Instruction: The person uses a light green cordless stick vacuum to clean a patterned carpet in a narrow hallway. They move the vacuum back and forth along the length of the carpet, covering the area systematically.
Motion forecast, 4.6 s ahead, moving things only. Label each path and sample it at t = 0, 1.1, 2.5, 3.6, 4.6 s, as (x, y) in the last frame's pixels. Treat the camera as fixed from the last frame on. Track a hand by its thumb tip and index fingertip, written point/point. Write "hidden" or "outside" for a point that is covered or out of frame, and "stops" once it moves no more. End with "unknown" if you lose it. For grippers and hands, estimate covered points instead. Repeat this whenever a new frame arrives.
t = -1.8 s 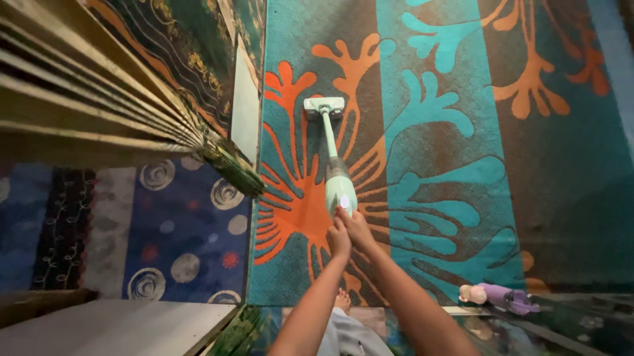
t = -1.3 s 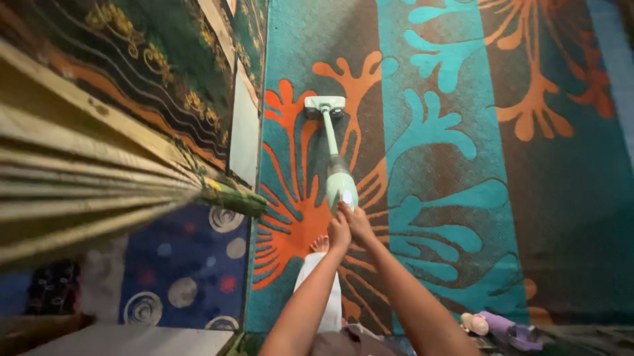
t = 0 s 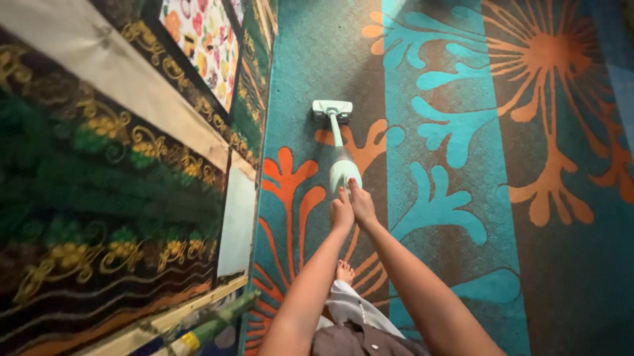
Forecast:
light green cordless stick vacuum: (341, 151) (339, 111) (337, 112) (339, 188) (332, 235)
left hand: (343, 187)/(347, 203) (339, 145)/(344, 163) (342, 148)/(347, 166) (346, 227)/(352, 242) (336, 279)/(343, 293)
right hand: (353, 180)/(347, 198) (351, 136)/(345, 155) (353, 137)/(347, 154) (356, 222)/(346, 225) (346, 277)/(338, 278)

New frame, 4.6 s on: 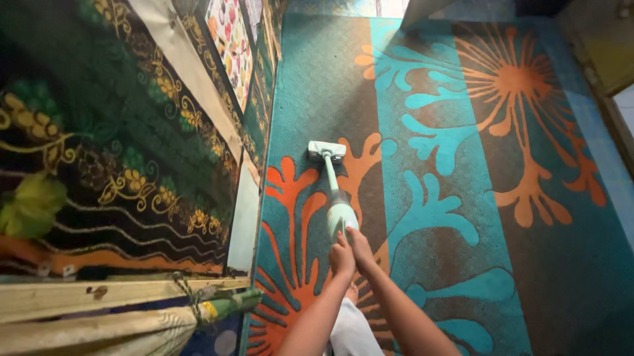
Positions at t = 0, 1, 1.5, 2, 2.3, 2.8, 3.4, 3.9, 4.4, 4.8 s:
light green cordless stick vacuum: (336, 194) (342, 151) (342, 137) (343, 116) (340, 96) (339, 58) (336, 33) (335, 12) outside outside
left hand: (341, 232)/(348, 250) (346, 190)/(351, 207) (343, 175)/(350, 193) (348, 149)/(350, 164) (348, 127)/(352, 146) (344, 92)/(350, 108) (339, 65)/(346, 85) (339, 46)/(345, 66) (335, 33)/(342, 52) (330, 23)/(336, 42)
right hand: (350, 230)/(342, 234) (349, 190)/(350, 190) (350, 164)/(346, 176) (359, 141)/(354, 155) (358, 118)/(350, 136) (353, 87)/(347, 90) (344, 56)/(341, 60) (345, 35)/(341, 37) (341, 24)/(337, 26) (336, 15)/(332, 15)

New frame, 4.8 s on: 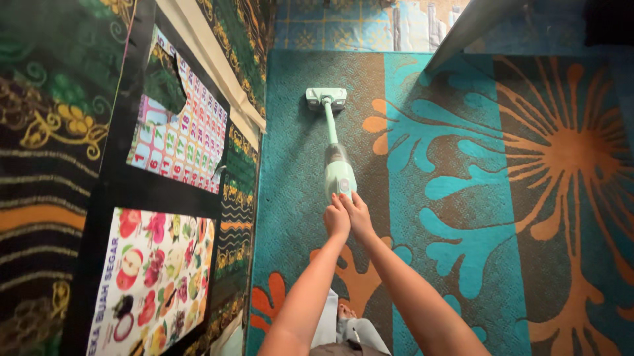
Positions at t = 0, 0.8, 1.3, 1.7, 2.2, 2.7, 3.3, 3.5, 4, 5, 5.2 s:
light green cordless stick vacuum: (335, 148) (327, 127) (329, 113) (333, 127) (338, 173) (336, 227) (330, 286) (330, 306) outside (338, 318) (337, 304)
left hand: (336, 193)/(343, 210) (326, 172)/(333, 187) (329, 152)/(336, 167) (335, 161)/(341, 177) (341, 202)/(348, 217) (333, 257)/(338, 269) (329, 329)/(336, 341) (329, 350)/outside outside outside outside
right hand: (343, 197)/(339, 192) (331, 172)/(328, 169) (334, 152)/(330, 150) (341, 163)/(336, 163) (350, 209)/(343, 210) (340, 270)/(336, 269) (334, 340)/(331, 341) outside outside outside outside

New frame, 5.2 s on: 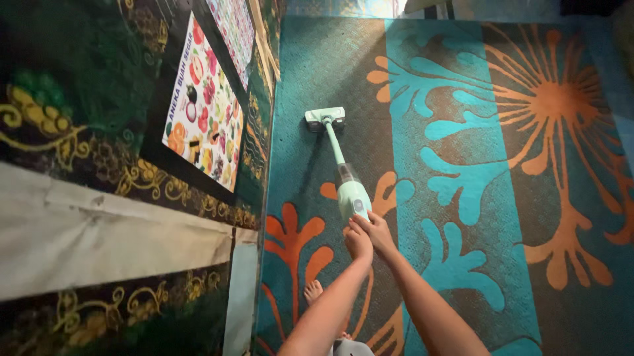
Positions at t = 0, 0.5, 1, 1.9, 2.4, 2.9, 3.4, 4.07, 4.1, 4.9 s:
light green cordless stick vacuum: (344, 168) (334, 140) (333, 111) (321, 54) (307, 21) (302, 9) (297, 5) (298, 4) (300, 5) (344, 45)
left hand: (351, 219)/(360, 226) (341, 187)/(350, 200) (340, 158)/(345, 164) (329, 99)/(337, 117) (316, 62)/(322, 81) (306, 52)/(312, 71) (298, 45)/(303, 62) (302, 42)/(309, 62) (303, 43)/(310, 62) (351, 77)/(359, 95)
right hand: (357, 217)/(353, 216) (344, 182)/(340, 183) (341, 151)/(338, 152) (331, 85)/(328, 89) (319, 49)/(315, 54) (308, 39)/(305, 43) (301, 34)/(299, 38) (304, 28)/(302, 34) (305, 28)/(303, 34) (359, 70)/(353, 76)

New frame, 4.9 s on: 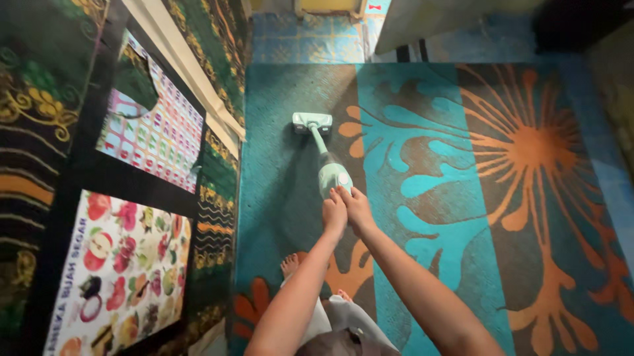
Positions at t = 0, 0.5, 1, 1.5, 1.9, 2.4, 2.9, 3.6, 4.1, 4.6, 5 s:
light green cordless stick vacuum: (326, 155) (338, 167) (334, 134) (330, 103) (330, 88) (331, 80) (332, 96) (347, 187) (350, 224) (342, 260) (344, 301)
left hand: (334, 188)/(343, 202) (338, 207)/(345, 221) (332, 178)/(337, 193) (330, 144)/(337, 161) (330, 125)/(335, 141) (330, 116)/(336, 132) (334, 127)/(340, 144) (348, 224)/(356, 239) (349, 263)/(355, 279) (342, 302)/(352, 317) (344, 349)/outside
right hand: (341, 188)/(335, 191) (347, 208)/(345, 213) (340, 174)/(336, 177) (336, 139)/(334, 143) (334, 121)/(334, 127) (335, 112)/(335, 116) (340, 123)/(339, 130) (355, 226)/(357, 235) (356, 268)/(357, 271) (348, 310)/(348, 309) outside

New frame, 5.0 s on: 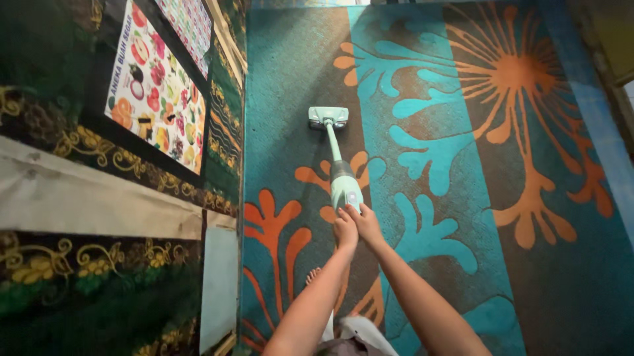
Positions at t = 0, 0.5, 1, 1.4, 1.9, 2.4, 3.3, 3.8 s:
light green cordless stick vacuum: (339, 165) (350, 225) (351, 267) (352, 310) outside outside outside outside
left hand: (342, 205)/(349, 221) (356, 266)/(365, 278) (359, 309)/(369, 320) outside outside outside outside outside
right hand: (348, 207)/(349, 211) (365, 273)/(362, 273) (369, 319)/(367, 319) outside outside outside outside outside

